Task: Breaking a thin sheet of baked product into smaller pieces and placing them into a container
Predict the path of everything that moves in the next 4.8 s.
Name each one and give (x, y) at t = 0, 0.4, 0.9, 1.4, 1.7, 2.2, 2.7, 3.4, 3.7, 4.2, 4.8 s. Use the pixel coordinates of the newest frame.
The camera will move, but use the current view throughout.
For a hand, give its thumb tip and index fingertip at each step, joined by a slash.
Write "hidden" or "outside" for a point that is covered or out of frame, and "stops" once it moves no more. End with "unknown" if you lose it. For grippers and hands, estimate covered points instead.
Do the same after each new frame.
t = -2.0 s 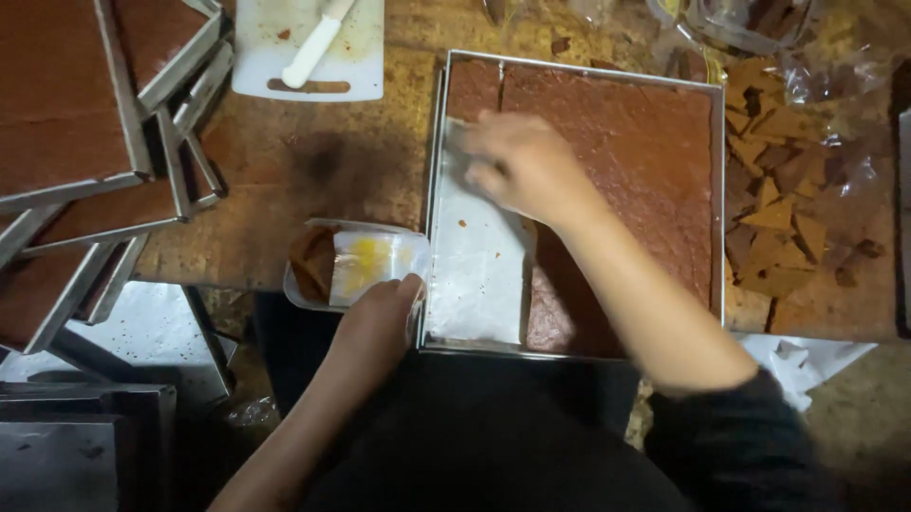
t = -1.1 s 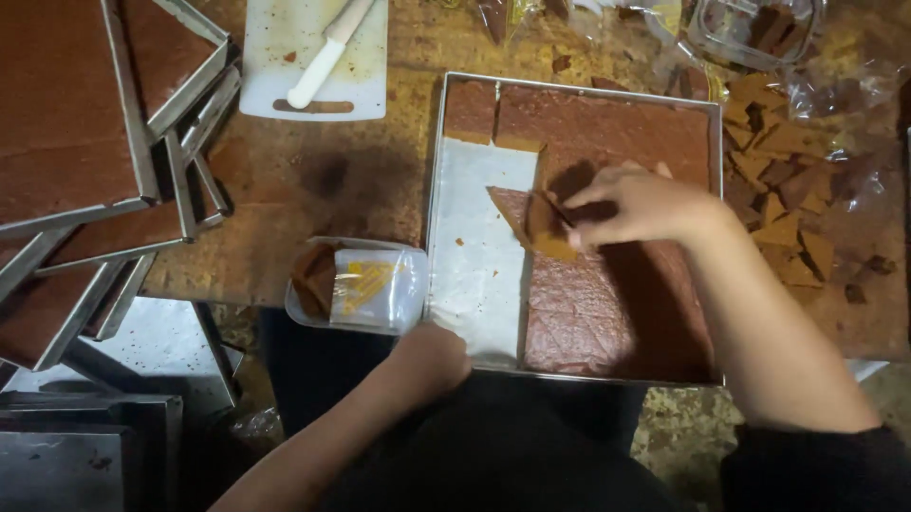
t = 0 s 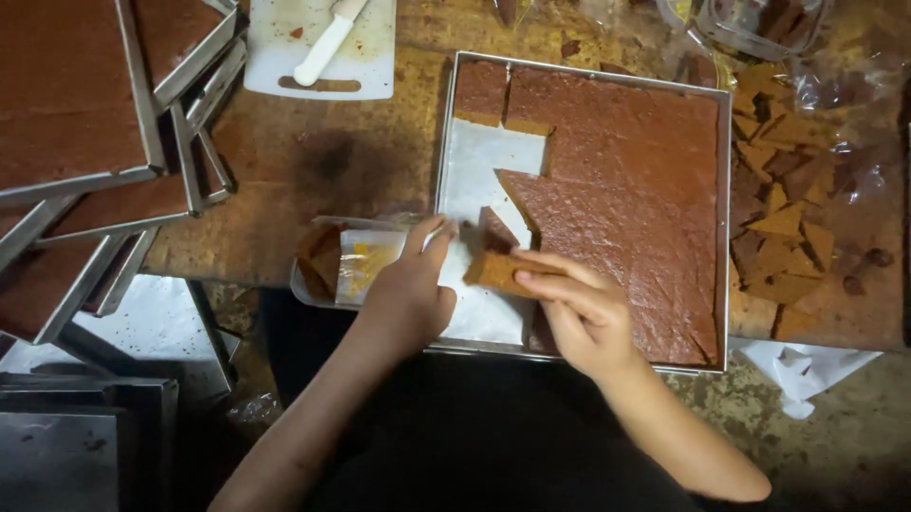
triangular brown cake piece: (495, 232) (492, 235) (488, 238) (504, 260) (564, 234) hidden hidden hidden hidden hidden hidden
triangular brown cake piece: (522, 191) (522, 191) (522, 191) (522, 191) (522, 191) (484, 244) (461, 238) hidden hidden hidden hidden
triangular brown cake piece: hidden hidden hidden hidden hidden hidden hidden hidden hidden (520, 227) (568, 224)
triangular brown cake piece: hidden hidden hidden hidden hidden hidden hidden hidden (459, 230) (463, 278) (463, 278)
clear plastic bag with yellow print: hidden (377, 268) (375, 260) (472, 213) (553, 230) hidden hidden hidden hidden hidden hidden
clear plastic bag with yellow print: hidden hidden hidden hidden (377, 263) (388, 257) (468, 253) hidden hidden hidden hidden
left hand: (444, 292)/(461, 231) (497, 309)/(519, 284) (410, 281)/(412, 277) (477, 279)/(504, 239) (466, 298)/(459, 275) (411, 298)/(421, 281) (505, 305)/(531, 276) (497, 330)/(507, 299) (497, 339)/(511, 318) (424, 290)/(418, 285) (422, 285)/(446, 252)
right hand: (531, 286)/(509, 282) (519, 264)/(516, 228) (470, 257)/(498, 231) (506, 274)/(501, 257) (577, 235)/(560, 196) (476, 260)/(474, 230) (498, 287)/(489, 274) (460, 122)/(490, 66) (473, 262)/(473, 211) (520, 265)/(515, 194) (571, 245)/(586, 234)

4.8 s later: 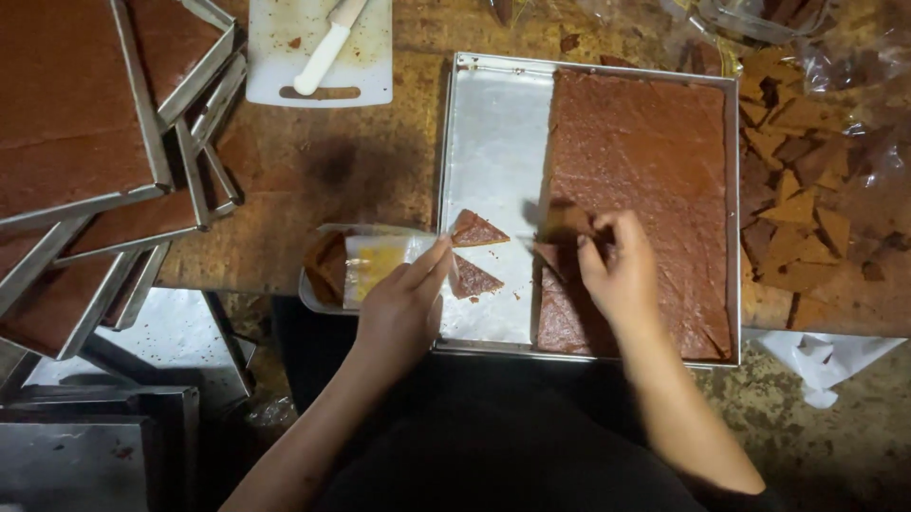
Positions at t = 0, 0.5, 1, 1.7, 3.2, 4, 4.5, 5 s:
triangular brown cake piece: (569, 223) (445, 258) hidden hidden hidden hidden hidden hidden
triangular brown cake piece: (475, 230) (475, 230) (475, 230) hidden (514, 212) hidden hidden hidden
triangular brown cake piece: (473, 279) (473, 279) (473, 279) (473, 279) (473, 279) (473, 279) (473, 279) (494, 275)
triangular brown cake piece: (558, 259) (558, 259) (558, 259) (558, 259) (558, 259) (477, 282) hidden hidden
left hand: (426, 291)/(448, 257) (438, 270)/(446, 212) (430, 302)/(429, 279) (428, 280)/(449, 225) (386, 291)/(407, 262) (457, 304)/(480, 252) (428, 299)/(423, 292) (462, 301)/(484, 271)
right hand: (574, 245)/(588, 233) (491, 281)/(453, 263) (549, 197)/(567, 148) (463, 273)/(441, 264) (551, 188)/(557, 212) (502, 311)/(477, 288) (503, 271)/(489, 242) (463, 289)/(476, 265)

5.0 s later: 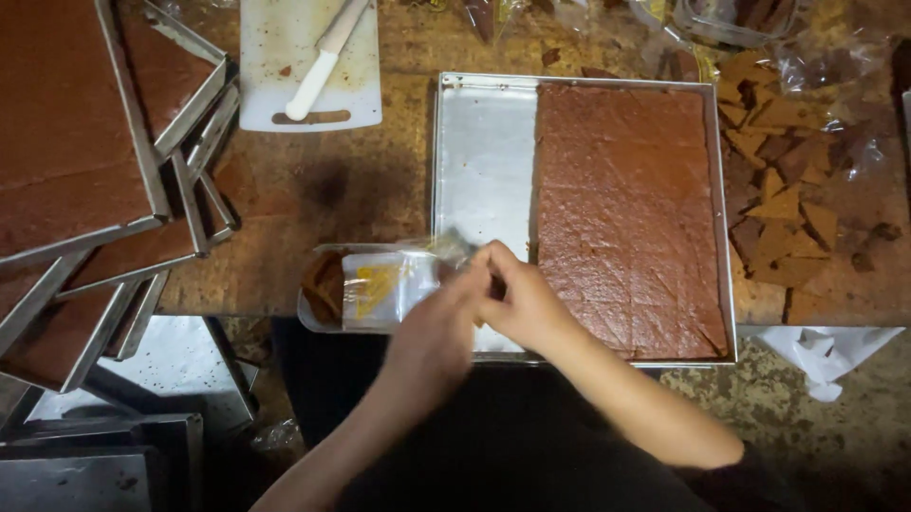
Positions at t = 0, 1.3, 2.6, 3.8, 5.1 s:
triangular brown cake piece: hidden (602, 274) (602, 298) hidden hidden
left hand: (461, 312)/(481, 281) (417, 322)/(416, 309) (416, 312)/(417, 301) (451, 318)/(452, 292) (428, 306)/(413, 301)
right hand: (461, 300)/(474, 275) (641, 278)/(609, 230) (598, 312)/(621, 287) (562, 299)/(542, 279) (533, 352)/(517, 332)

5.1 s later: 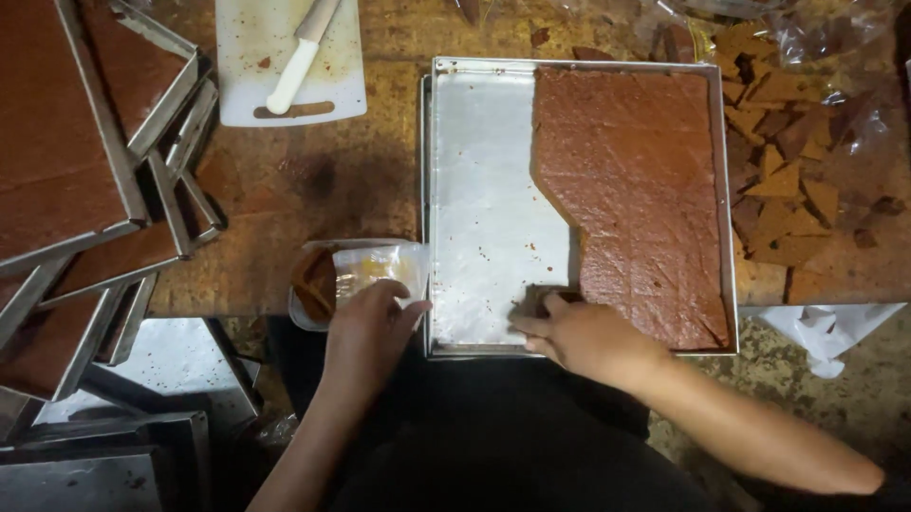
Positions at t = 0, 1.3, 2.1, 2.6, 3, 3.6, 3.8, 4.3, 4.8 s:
brown cake piece: hidden hidden hidden (442, 191) (483, 272) (470, 225) (465, 206) (458, 216) (450, 227)
clear plastic bag with yellow print: hidden hidden hidden hidden (376, 276) (368, 232) (459, 262) (448, 230) (412, 227)
left hand: (420, 302)/(405, 298) (408, 310)/(404, 304) (493, 322)/(505, 285) (491, 327)/(502, 292) (415, 305)/(413, 289) (435, 303)/(442, 264) (472, 310)/(491, 277) (478, 274)/(487, 239) (447, 273)/(452, 238)
right hand: (528, 344)/(511, 325) (530, 323)/(552, 300) (566, 125)/(587, 57) (449, 203)/(457, 170) (493, 281)/(481, 237) (452, 311)/(432, 302) (451, 295)/(454, 284) (488, 258)/(490, 220) (454, 284)/(453, 274)

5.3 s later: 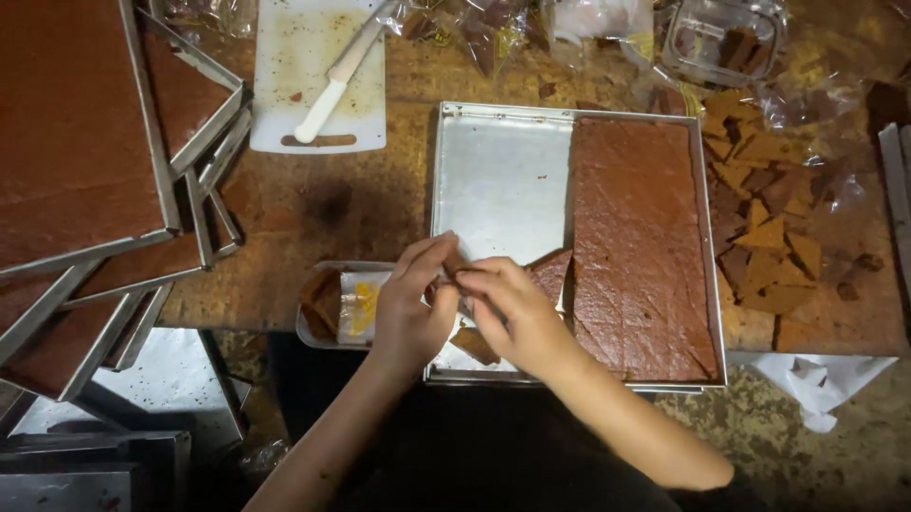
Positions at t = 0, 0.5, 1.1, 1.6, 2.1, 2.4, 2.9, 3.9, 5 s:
small brown cake fragment: (474, 344) (474, 344) (476, 315) hidden hidden hidden hidden hidden hidden
square brown cake piece: (516, 299) (516, 299) (516, 299) (516, 299) (516, 299) (516, 299) (516, 299) hidden (496, 285)
triangular brown cake piece: (552, 273) (552, 273) (552, 273) (552, 273) (552, 266) (495, 299) (486, 318) hidden hidden
clear plastic bag with yellow print: (458, 277) (530, 183) hidden hidden hidden hidden hidden hidden hidden
left hand: (443, 282)/(454, 243) (430, 331)/(429, 297) (411, 323)/(409, 316) (450, 338)/(463, 313) (418, 320)/(413, 315) (427, 335)/(448, 297) (459, 341)/(486, 302) (486, 356)/(512, 335) (423, 334)/(441, 288)
right hand: (471, 300)/(458, 276) (555, 239)/(579, 185) (480, 329)/(466, 302) (520, 311)/(510, 297) (546, 288)/(542, 248) (502, 311)/(490, 273) (478, 326)/(483, 288) (485, 311)/(482, 274) (508, 298)/(501, 271)

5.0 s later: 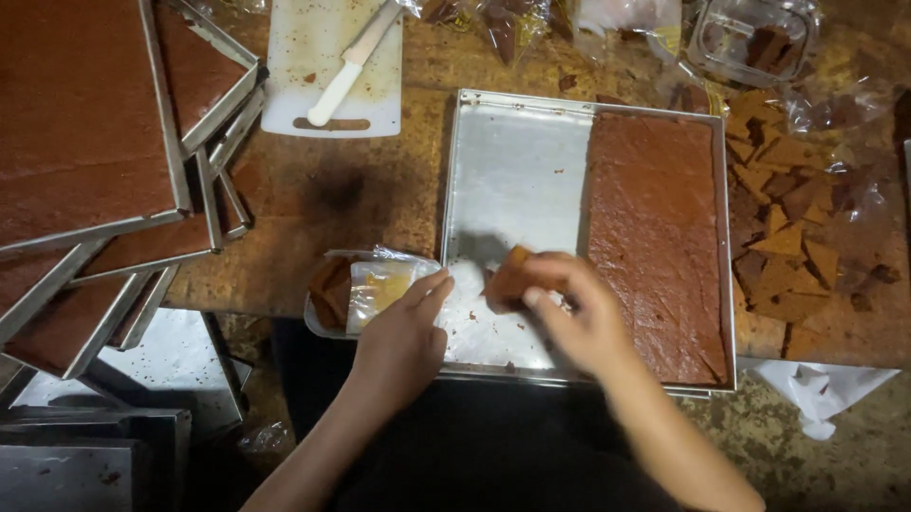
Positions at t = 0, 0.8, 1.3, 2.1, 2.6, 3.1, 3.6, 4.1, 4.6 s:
triangular brown cake piece: hidden hidden hidden (554, 168) (486, 231) (499, 292) (562, 287) stops
triangular brown cake piece: hidden hidden hidden hidden hidden (535, 301) (569, 271) (462, 296) (589, 241)
left hand: (434, 326)/(454, 281) (426, 322)/(425, 312) (467, 326)/(484, 282) (510, 366)/(508, 349) (505, 363)/(501, 353) (421, 323)/(424, 306) (416, 316)/(415, 316) (435, 318)/(446, 264) (480, 329)/(504, 306)
right hand: (523, 294)/(517, 267) (494, 336)/(498, 259) (481, 321)/(466, 309) (542, 191)/(553, 151) (498, 257)/(483, 208) (521, 321)/(518, 267) (573, 271)/(582, 253) (486, 334)/(467, 295) (505, 321)/(501, 313)

